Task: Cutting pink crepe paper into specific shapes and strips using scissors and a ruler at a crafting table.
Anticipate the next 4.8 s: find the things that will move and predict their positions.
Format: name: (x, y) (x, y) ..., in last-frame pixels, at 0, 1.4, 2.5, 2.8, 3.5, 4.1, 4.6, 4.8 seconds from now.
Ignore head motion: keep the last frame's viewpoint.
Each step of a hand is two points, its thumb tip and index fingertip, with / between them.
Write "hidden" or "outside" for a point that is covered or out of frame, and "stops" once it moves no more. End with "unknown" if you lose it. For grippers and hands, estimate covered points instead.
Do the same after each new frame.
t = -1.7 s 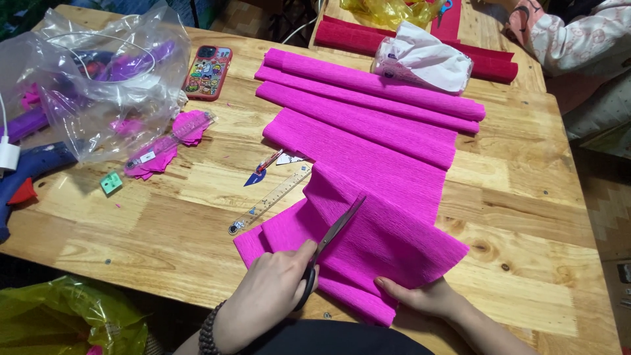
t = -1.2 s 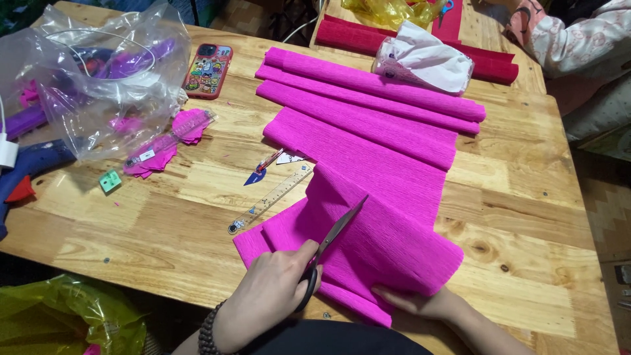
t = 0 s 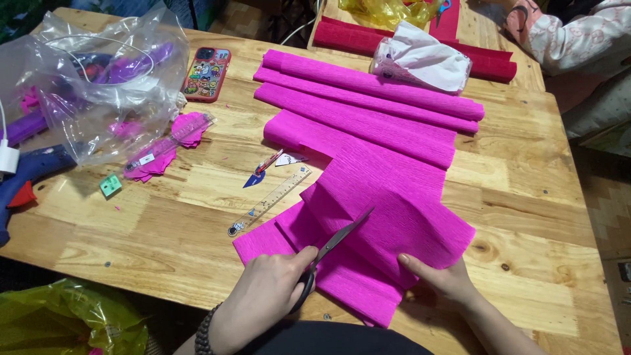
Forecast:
left hand: (306, 278)/(312, 260) (307, 274)/(312, 261) (307, 273)/(311, 259) (305, 273)/(310, 260) (320, 272)/(319, 261) stops
right hand: (403, 258)/(410, 245) (400, 260)/(406, 250) (397, 264)/(404, 261) (397, 265)/(404, 262) (392, 269)/(397, 267) (391, 270)/(396, 267) (391, 270)/(398, 272) (391, 270)/(396, 274)

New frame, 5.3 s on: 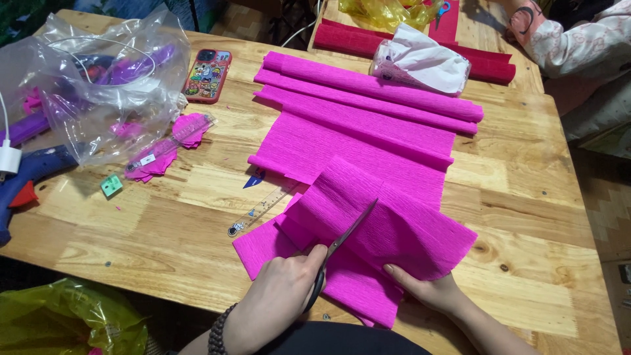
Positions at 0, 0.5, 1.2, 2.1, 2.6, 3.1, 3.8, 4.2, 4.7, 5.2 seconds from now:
left hand: (312, 273)/(318, 264) (311, 273)/(317, 263) (309, 283)/(312, 270) (328, 276)/(322, 254) (319, 272)/(320, 262) (315, 273)/(318, 264) (316, 274)/(318, 266) (311, 276)/(318, 264) (321, 273)/(317, 265) (315, 274)/(315, 261)
right hand: (390, 268)/(397, 267) (389, 269)/(394, 265) (425, 253)/(419, 229) (392, 265)/(399, 255) (391, 269)/(399, 247) (390, 268)/(399, 252) (389, 269)/(398, 249) (389, 268)/(398, 248) (389, 270)/(398, 248) (451, 257)/(420, 252)

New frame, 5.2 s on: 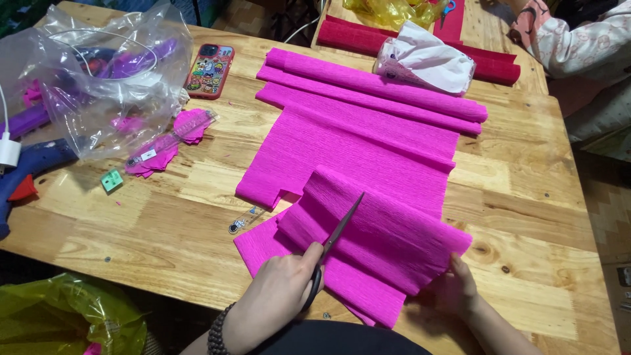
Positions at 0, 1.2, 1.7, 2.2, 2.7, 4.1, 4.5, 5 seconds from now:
black-handled scissors: (325, 250) (325, 246) (327, 257) (328, 255) (327, 254) (335, 262) stops
left hand: (317, 272)/(317, 260) (337, 272)/(322, 259) (328, 283)/(318, 263) (329, 275)/(316, 268) (321, 274)/(316, 267) (332, 285)/(326, 272) (330, 282)/(325, 271) (324, 279)/(319, 274)
right hand: (453, 257)/(422, 252) (404, 260)/(423, 214) (405, 256)/(400, 234) (403, 250)/(405, 227) (404, 249)/(406, 228) (411, 242)/(417, 221) stops

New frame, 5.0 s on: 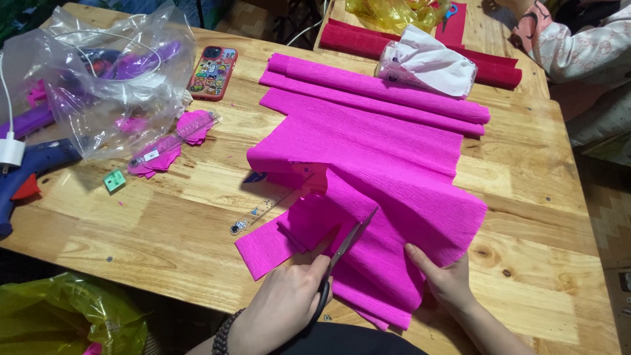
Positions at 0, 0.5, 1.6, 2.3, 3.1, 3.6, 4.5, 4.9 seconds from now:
black-handled scissors: (333, 262) (332, 261) (331, 263) (329, 262) (329, 261) (330, 261) (322, 272) (334, 268)
left hand: (326, 282)/(320, 277) (323, 282)/(322, 274) (325, 284)/(322, 276) (321, 286)/(317, 277) (321, 288)/(324, 267) (320, 288)/(325, 261) (306, 300)/(310, 280) (333, 290)/(331, 269)
right hand: (409, 248)/(420, 227) (408, 249)/(417, 229) (406, 251)/(419, 226) (406, 252)/(420, 228) (406, 250)/(423, 226) (420, 258)/(420, 235) (416, 248)/(428, 255) (421, 247)/(432, 259)

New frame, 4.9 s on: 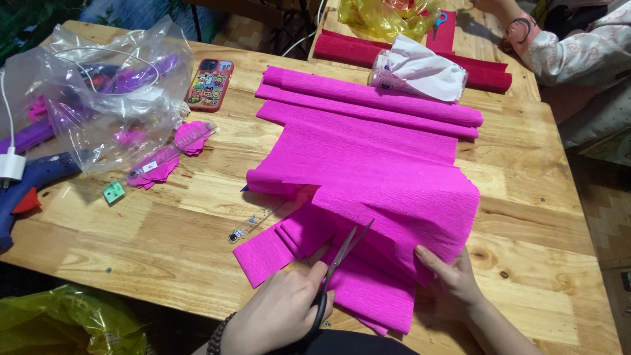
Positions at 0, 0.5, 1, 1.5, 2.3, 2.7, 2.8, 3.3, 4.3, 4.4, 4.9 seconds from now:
left hand: (329, 295)/(327, 274) (334, 295)/(329, 275) (334, 295)/(326, 278) (329, 293)/(321, 279) (331, 289)/(318, 283) (329, 291)/(320, 281) (329, 289)/(321, 282) (326, 289)/(321, 281) (321, 294)/(317, 287) stops
right hand: (415, 251)/(426, 262) (422, 241)/(431, 216) (411, 250)/(429, 221) (401, 255)/(411, 231) (398, 260)/(436, 216) (395, 261)/(433, 218) stops

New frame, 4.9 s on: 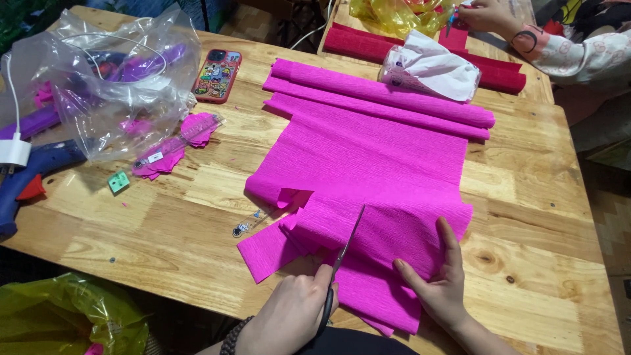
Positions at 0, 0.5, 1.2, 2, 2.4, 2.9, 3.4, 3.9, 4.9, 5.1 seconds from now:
left hand: (335, 289)/(326, 288) (334, 290)/(325, 288) (332, 294)/(326, 273) (335, 289)/(321, 282) (322, 290)/(319, 275) (312, 296)/(315, 282) (314, 288)/(316, 283) stops
right hand: (400, 265)/(443, 221) (400, 264)/(442, 222) (400, 267)/(438, 224) (403, 270)/(434, 224) (401, 271)/(435, 228) stops

